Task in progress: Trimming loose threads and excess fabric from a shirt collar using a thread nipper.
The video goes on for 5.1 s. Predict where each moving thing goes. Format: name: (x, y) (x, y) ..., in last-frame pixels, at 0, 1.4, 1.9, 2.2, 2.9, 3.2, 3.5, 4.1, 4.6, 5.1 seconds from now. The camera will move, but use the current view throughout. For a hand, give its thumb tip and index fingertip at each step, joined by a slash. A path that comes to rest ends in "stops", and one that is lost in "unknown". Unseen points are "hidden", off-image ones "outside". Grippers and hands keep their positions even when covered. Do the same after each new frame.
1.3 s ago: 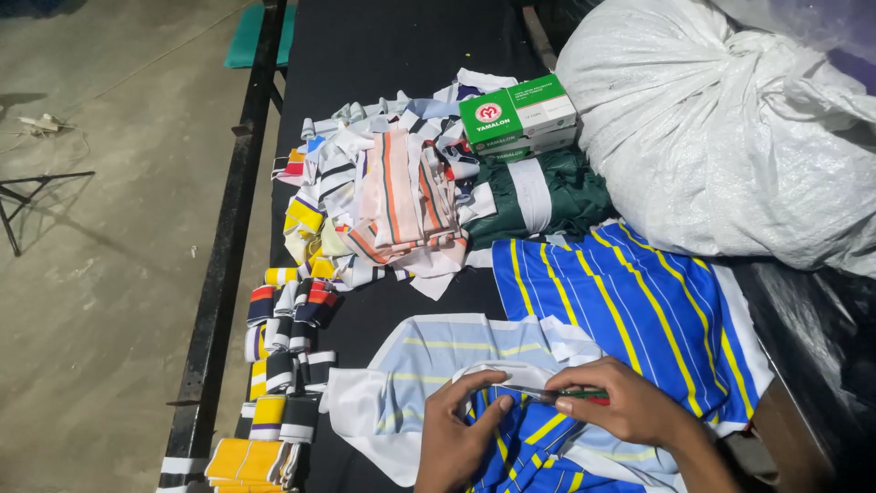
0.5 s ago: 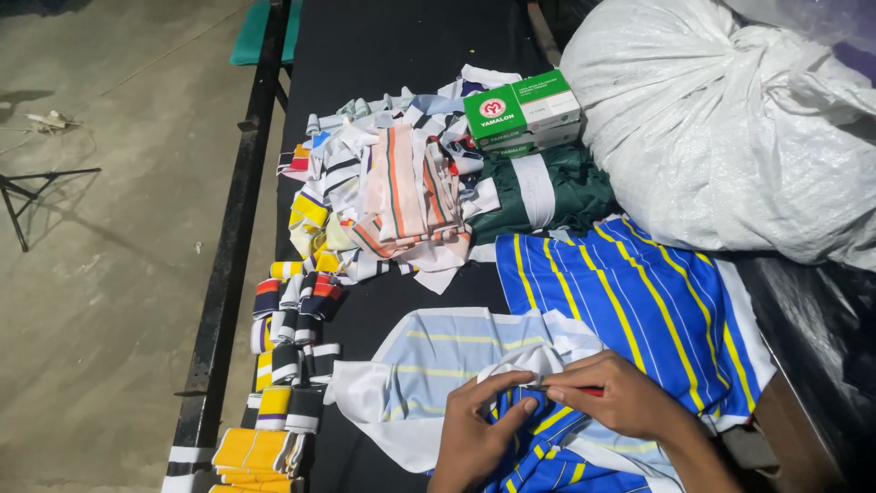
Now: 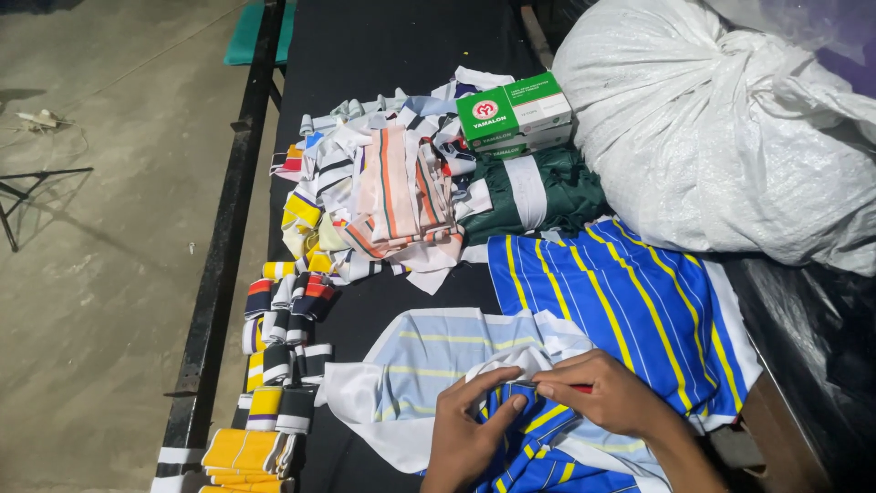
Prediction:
red and green thread nipper: (558, 386) (557, 387) (559, 387) (563, 381) (573, 367) (570, 364) (567, 362) (567, 353) (572, 361) (577, 369)
left hand: (524, 396)/(522, 372) (530, 402)/(531, 377) (525, 397)/(527, 374) (511, 386)/(527, 366) (486, 387)/(492, 382) (485, 387)/(478, 374) (479, 392)/(509, 385) (502, 391)/(514, 381) (501, 382)/(505, 366) (490, 387)/(504, 376)
right hand: (542, 389)/(527, 381) (533, 390)/(557, 410) (554, 391)/(536, 384) (567, 360)/(540, 348) (548, 388)/(546, 389) (546, 382)/(542, 379) (543, 384)/(544, 376) (538, 376)/(550, 368) (560, 361)/(541, 372) (554, 366)/(541, 368)

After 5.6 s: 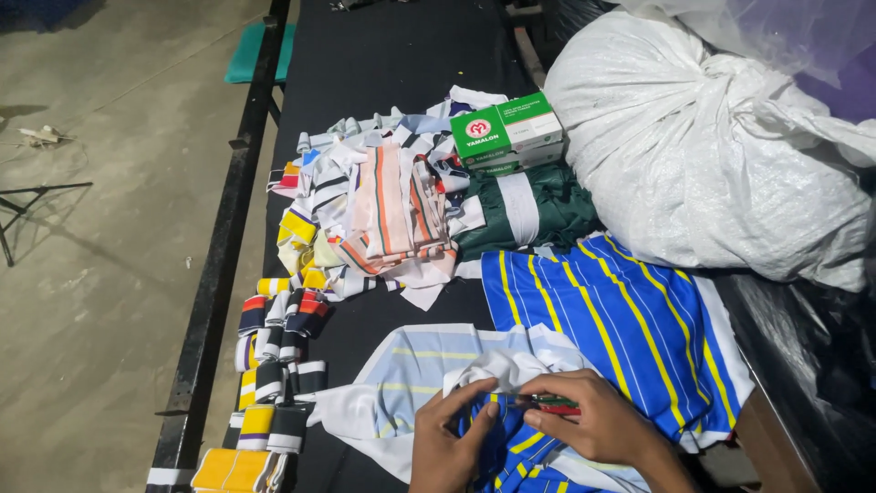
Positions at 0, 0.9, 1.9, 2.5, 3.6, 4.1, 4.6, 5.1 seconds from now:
left hand: (495, 404)/(496, 383) (500, 405)/(498, 386) (494, 401)/(489, 372) (503, 406)/(499, 378) (512, 410)/(506, 381) (514, 411)/(509, 383) (495, 403)/(504, 390) (503, 410)/(507, 404)

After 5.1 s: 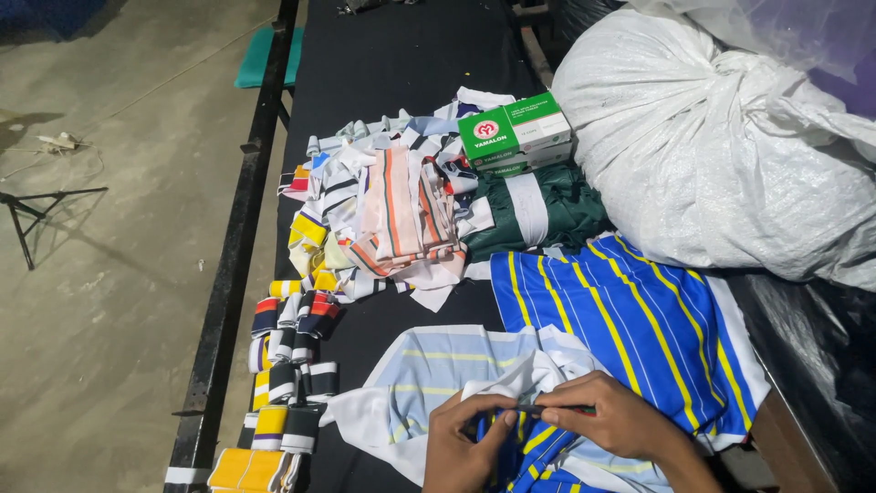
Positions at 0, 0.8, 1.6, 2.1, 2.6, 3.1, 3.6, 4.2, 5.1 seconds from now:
red and green thread nipper: (556, 409) (559, 410) (559, 408) (557, 408) (557, 408) (568, 401) (570, 403) (585, 383) (577, 400)
left hand: (514, 411)/(517, 405) (518, 417)/(518, 402) (525, 419)/(526, 399) (525, 419)/(527, 396) (529, 421)/(530, 397) (506, 402)/(515, 399) (527, 438)/(533, 411) (473, 435)/(467, 423) (523, 416)/(522, 406)
right hand: (543, 416)/(530, 406) (546, 420)/(533, 412) (542, 414)/(530, 406) (543, 414)/(532, 403) (542, 413)/(530, 403) (564, 402)/(537, 407) (545, 424)/(547, 420) (563, 407)/(564, 406) (547, 431)/(562, 420)

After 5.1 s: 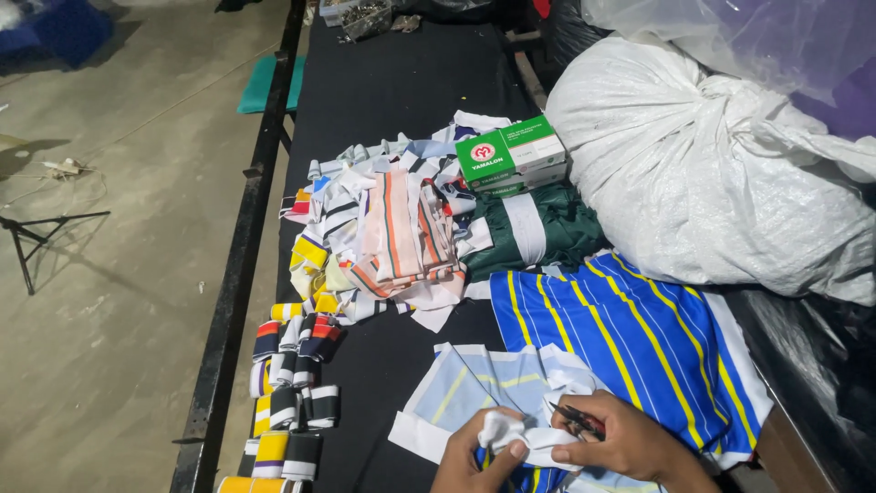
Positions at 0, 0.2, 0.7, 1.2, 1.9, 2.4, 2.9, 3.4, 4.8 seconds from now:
red and green thread nipper: (579, 420) (579, 431) (578, 415) (577, 406) (573, 409) (574, 395) (583, 386) (583, 380) (569, 431)
left hand: (525, 438)/(524, 428) (513, 422)/(516, 428) (513, 417)/(509, 384) (504, 452)/(523, 466) (532, 436)/(538, 437) (493, 458)/(542, 445) (508, 431)/(502, 426) (499, 432)/(486, 429) (518, 435)/(514, 411)
right hand: (550, 453)/(565, 441) (551, 460)/(561, 458) (552, 442)/(570, 435) (551, 428)/(570, 426) (546, 430)/(558, 426) (546, 415)/(561, 417) (552, 402)/(563, 398) (552, 392)/(566, 394) (547, 443)/(533, 428)

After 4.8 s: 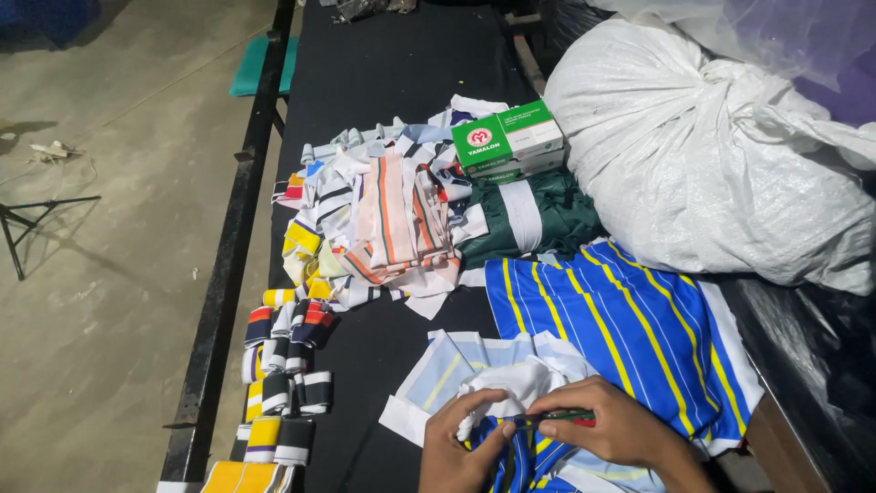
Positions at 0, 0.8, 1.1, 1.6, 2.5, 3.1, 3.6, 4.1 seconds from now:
red and green thread nipper: (561, 416) (558, 419) (557, 417) (567, 415) (567, 400) (561, 403) (567, 380) (558, 417)
left hand: (510, 420)/(506, 396) (521, 426)/(521, 403) (520, 426)/(521, 400) (521, 426)/(519, 400) (495, 418)/(469, 355) (503, 414)/(486, 424) (519, 427)/(526, 414) (509, 417)/(509, 407)
right hand: (539, 428)/(525, 414) (535, 426)/(526, 420) (536, 425)/(531, 420) (550, 425)/(534, 414) (536, 411)/(552, 412) (536, 418)/(537, 418) (547, 392)/(540, 386) (537, 431)/(527, 422)

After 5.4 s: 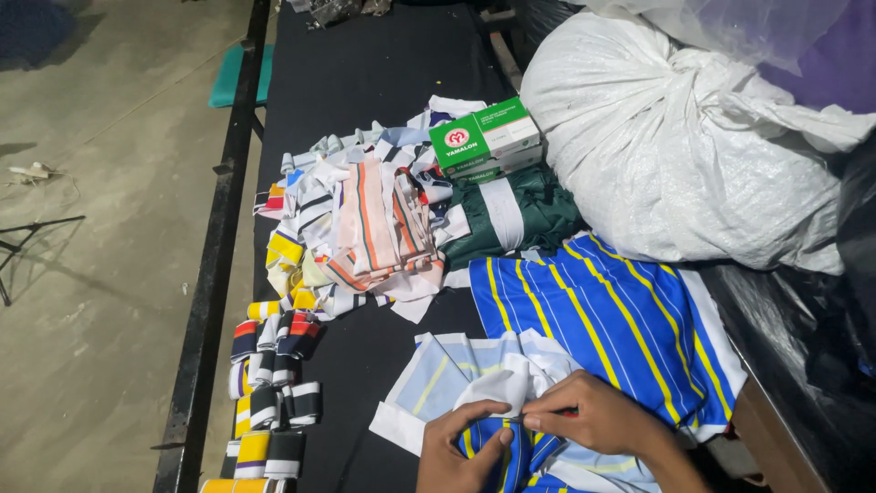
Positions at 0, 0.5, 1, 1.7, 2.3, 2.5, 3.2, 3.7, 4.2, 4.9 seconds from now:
blue and yellow striped shirt with white collar: (519, 429) (518, 428) (515, 425) (513, 424) (519, 427) (520, 426) (522, 428) (525, 429) (513, 420) (504, 405)
red and green thread nipper: (545, 414) (544, 413) (544, 413) (547, 411) (546, 411) (546, 411) (545, 414) (546, 413) (557, 406) (539, 392)
left hand: (510, 428)/(509, 411) (511, 427)/(509, 409) (507, 428)/(509, 409) (501, 417)/(498, 403) (513, 427)/(512, 406) (515, 428)/(514, 407) (517, 428)/(516, 407) (519, 429)/(518, 408) (491, 411)/(492, 395) (517, 420)/(505, 385)
right hand: (526, 422)/(521, 428) (520, 415)/(559, 427) (527, 418)/(520, 429) (531, 417)/(520, 419) (527, 419)/(518, 418) (525, 418)/(550, 432) (522, 422)/(557, 433) (524, 419)/(560, 430) (545, 418)/(527, 411) (516, 414)/(514, 404)

